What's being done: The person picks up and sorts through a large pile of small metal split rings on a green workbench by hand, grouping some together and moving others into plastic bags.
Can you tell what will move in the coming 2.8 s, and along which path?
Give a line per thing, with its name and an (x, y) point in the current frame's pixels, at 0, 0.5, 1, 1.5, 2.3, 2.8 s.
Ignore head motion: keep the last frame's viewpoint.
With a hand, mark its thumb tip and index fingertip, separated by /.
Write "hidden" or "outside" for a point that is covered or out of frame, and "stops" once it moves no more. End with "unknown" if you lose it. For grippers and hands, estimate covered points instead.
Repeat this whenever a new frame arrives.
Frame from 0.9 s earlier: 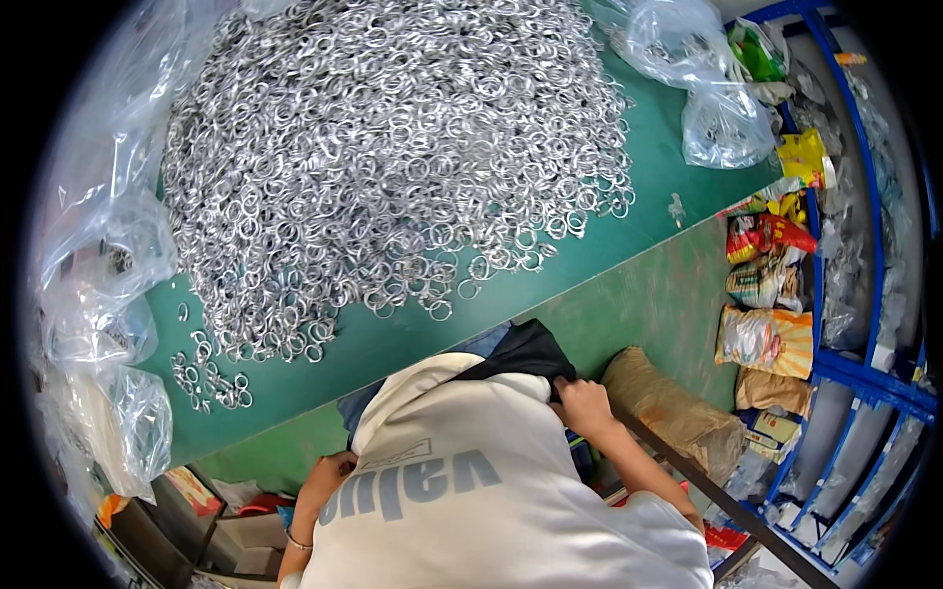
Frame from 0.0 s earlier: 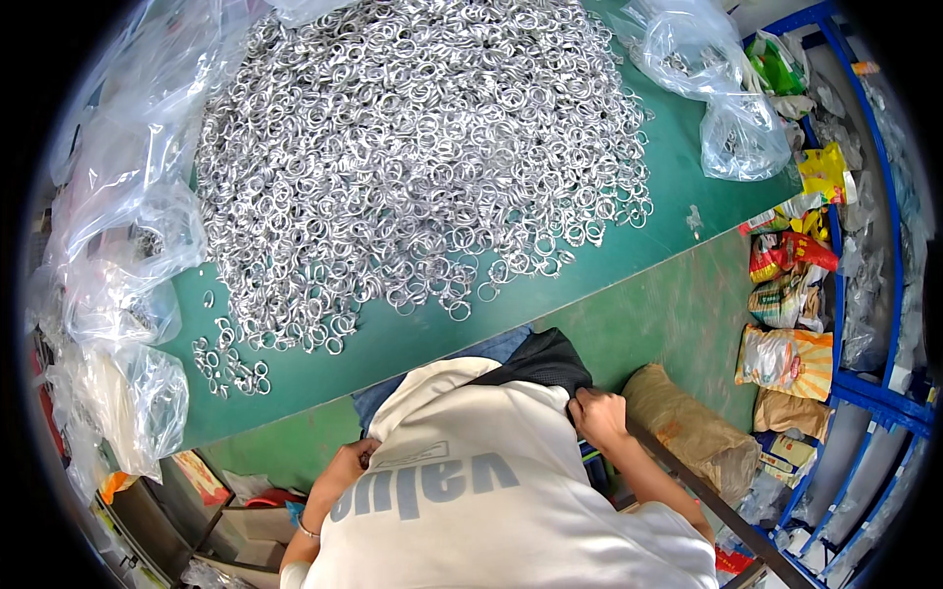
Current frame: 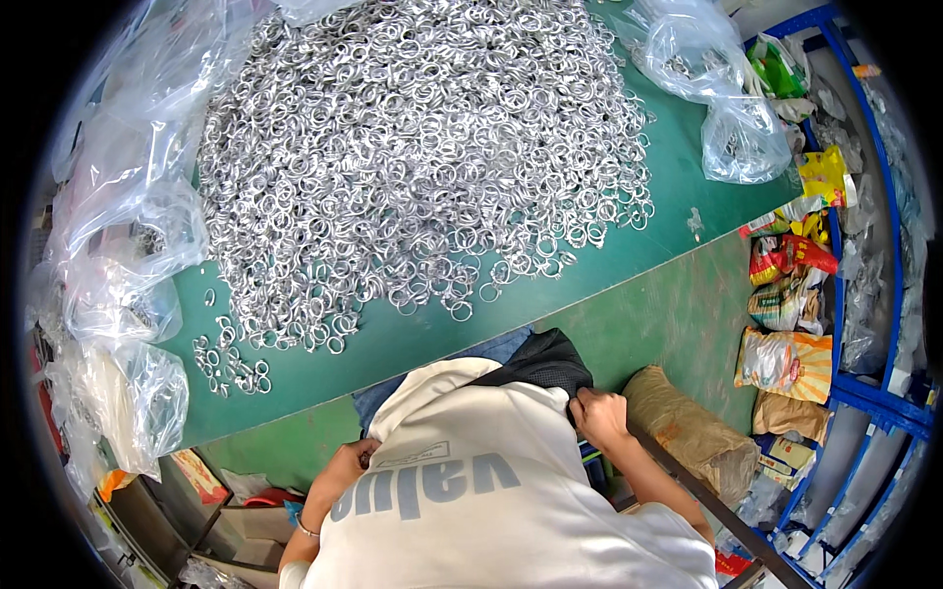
black ribbed cloth: (545, 362) (546, 354) (532, 349) (527, 346) hidden hidden
left hand: (389, 465)/(386, 455) (384, 471)/(384, 455) (378, 487)/(377, 482) (391, 487)/(392, 483) (382, 324)/(389, 311) (370, 303)/(368, 296)
right hand: (573, 399)/(583, 406) (574, 382)/(585, 392) (560, 368)/(576, 374) (563, 365)/(574, 362) (366, 297)/(366, 273) (413, 253)/(404, 212)

